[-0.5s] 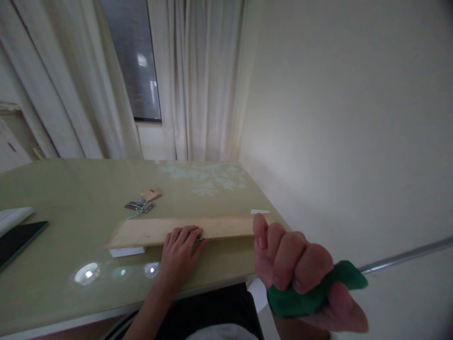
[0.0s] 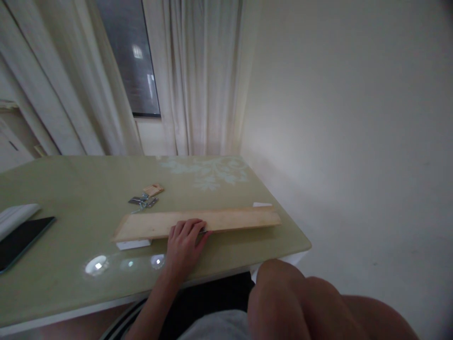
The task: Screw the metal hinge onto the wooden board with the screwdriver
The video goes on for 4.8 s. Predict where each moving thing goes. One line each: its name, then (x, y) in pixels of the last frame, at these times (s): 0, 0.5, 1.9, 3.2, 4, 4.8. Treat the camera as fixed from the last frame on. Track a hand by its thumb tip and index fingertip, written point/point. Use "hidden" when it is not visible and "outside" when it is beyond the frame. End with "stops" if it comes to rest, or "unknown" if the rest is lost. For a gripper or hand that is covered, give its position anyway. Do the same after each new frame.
green-handled screwdriver: (365, 285) (368, 309) (289, 280) (244, 235) stops

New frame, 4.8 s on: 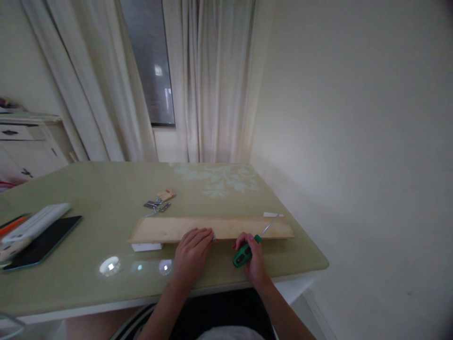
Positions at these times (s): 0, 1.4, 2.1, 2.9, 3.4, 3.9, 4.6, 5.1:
green-handled screwdriver: (253, 243) (253, 243) (254, 242) (252, 242) (245, 259) (243, 261) (272, 242) (271, 244)
left hand: (211, 241)/(216, 235) (215, 239)/(213, 235) (214, 242)/(220, 238) (218, 244)/(216, 236) (194, 242)/(196, 230) stops
right hand: (249, 233)/(238, 248) (249, 234)/(238, 249) (249, 233)/(238, 249) (246, 235)/(238, 251) (241, 277)/(259, 272) (240, 272)/(255, 271) (267, 236)/(265, 255) (267, 239)/(265, 255)

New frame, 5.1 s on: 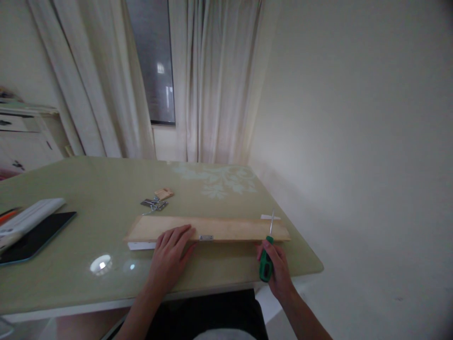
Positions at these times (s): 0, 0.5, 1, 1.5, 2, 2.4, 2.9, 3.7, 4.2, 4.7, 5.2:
green-handled screwdriver: (268, 246) (278, 244) (283, 244) (280, 248) (278, 249) (272, 246) (270, 244) (235, 251) (236, 251) (239, 241) (236, 247)
white support block: (270, 217) (270, 217) (270, 217) (270, 217) (269, 217) (279, 237) stops
right hand: (265, 241)/(262, 257) (276, 236)/(274, 246) (281, 236)/(279, 246) (278, 239)/(271, 251) (276, 243)/(267, 254) (269, 239)/(261, 253) (269, 237)/(261, 250) (234, 256)/(235, 252) (235, 253)/(235, 249) (238, 247)/(239, 244) (236, 252)/(236, 247)

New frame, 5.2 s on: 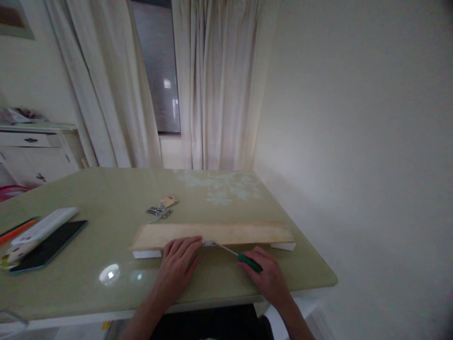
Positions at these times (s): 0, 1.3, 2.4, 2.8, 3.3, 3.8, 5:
green-handled screwdriver: (241, 257) (237, 264) (213, 224) (214, 223) (215, 223) (210, 223) (205, 222)
left hand: (195, 253)/(203, 244) (162, 248)/(169, 224) (201, 248)/(205, 239) stops
right hand: (240, 262)/(240, 257) (238, 271)/(239, 266) (212, 212)/(217, 205) (211, 210)/(216, 203) (210, 210)/(213, 204) (205, 211)/(209, 205) (199, 211)/(206, 211)

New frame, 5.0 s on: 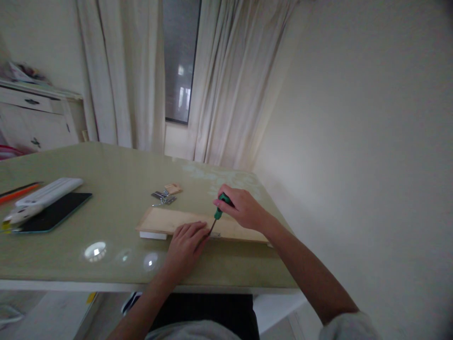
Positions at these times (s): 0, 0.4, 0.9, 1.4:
left hand: (206, 237)/(210, 232) (206, 237)/(209, 232) (206, 238)/(210, 231) (216, 224)/(218, 227)

